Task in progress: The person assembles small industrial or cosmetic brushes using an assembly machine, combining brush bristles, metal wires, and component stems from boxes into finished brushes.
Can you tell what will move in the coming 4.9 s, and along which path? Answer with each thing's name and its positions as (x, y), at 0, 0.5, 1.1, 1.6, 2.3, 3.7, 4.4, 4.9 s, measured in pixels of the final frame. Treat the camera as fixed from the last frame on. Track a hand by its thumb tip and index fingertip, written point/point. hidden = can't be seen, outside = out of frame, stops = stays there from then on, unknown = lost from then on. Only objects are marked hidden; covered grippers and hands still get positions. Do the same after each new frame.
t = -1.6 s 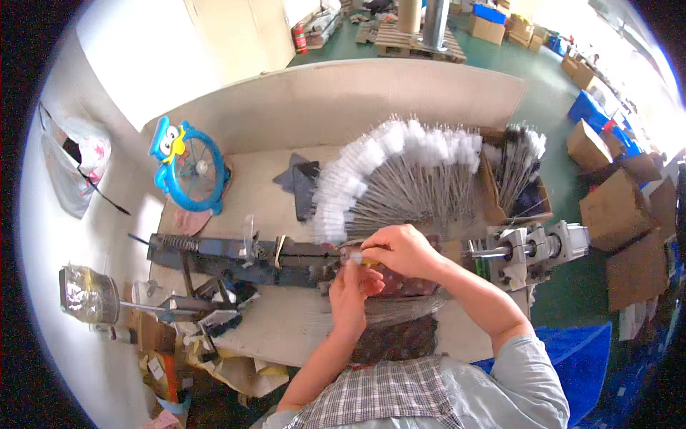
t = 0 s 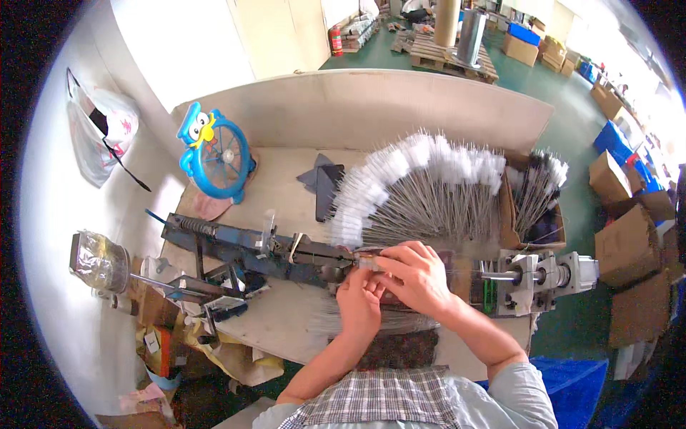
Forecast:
white clamp lever handle: hidden hidden hidden (358, 298) (360, 288) (343, 292) (364, 297) (357, 294)
thin metal wire stem: hidden hidden hidden hidden hidden hidden (456, 271) (423, 268)
left hand: (365, 270)/(366, 267) (356, 265)/(369, 262) (342, 285)/(359, 276) (182, 325)/(195, 325) (377, 285)/(387, 294) (380, 302)/(387, 306) (357, 284)/(358, 287) (353, 298)/(341, 293)
right hand: (383, 278)/(381, 263) (386, 275)/(388, 260) (414, 292)/(411, 282) (425, 321)/(424, 316) (451, 311)/(447, 304) (378, 275)/(380, 268) (366, 265)/(365, 262) (378, 286)/(373, 278)

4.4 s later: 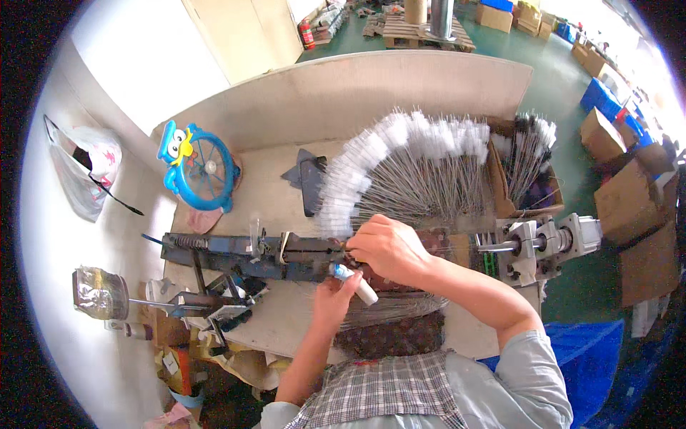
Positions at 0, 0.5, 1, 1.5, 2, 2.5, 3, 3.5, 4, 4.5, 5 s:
white clamp lever handle: (360, 287) (354, 286) (345, 287) (345, 287) (345, 287) hidden hidden hidden hidden hidden hidden
small yellow bristle clip: hidden hidden (372, 285) (410, 245) (408, 255) (361, 251) hidden hidden hidden hidden hidden
thin metal wire stem: (450, 250) (415, 251) (415, 251) (415, 251) (415, 251) (415, 251) (415, 251) hidden hidden hidden hidden
tuft of white bristles: hidden hidden (263, 294) (397, 249) (379, 248) (355, 250) (356, 252) stops
left hand: (355, 275)/(357, 278) (354, 289)/(341, 286) (251, 303)/(259, 303) (390, 259)/(399, 259) (382, 256)/(387, 258) (359, 258)/(366, 263) (339, 259)/(351, 260) (362, 259)/(359, 258) (349, 259)/(355, 258) (358, 259)/(359, 257) (359, 261)/(363, 258)
right hand: (359, 255)/(357, 252) (377, 274)/(371, 266) (382, 283)/(382, 278) (421, 249)/(419, 237) (421, 259)/(417, 246) (369, 253)/(370, 244) (364, 260)/(363, 243) (380, 264)/(374, 251) (364, 266)/(359, 247) (375, 264)/(370, 250) (380, 264)/(377, 248)

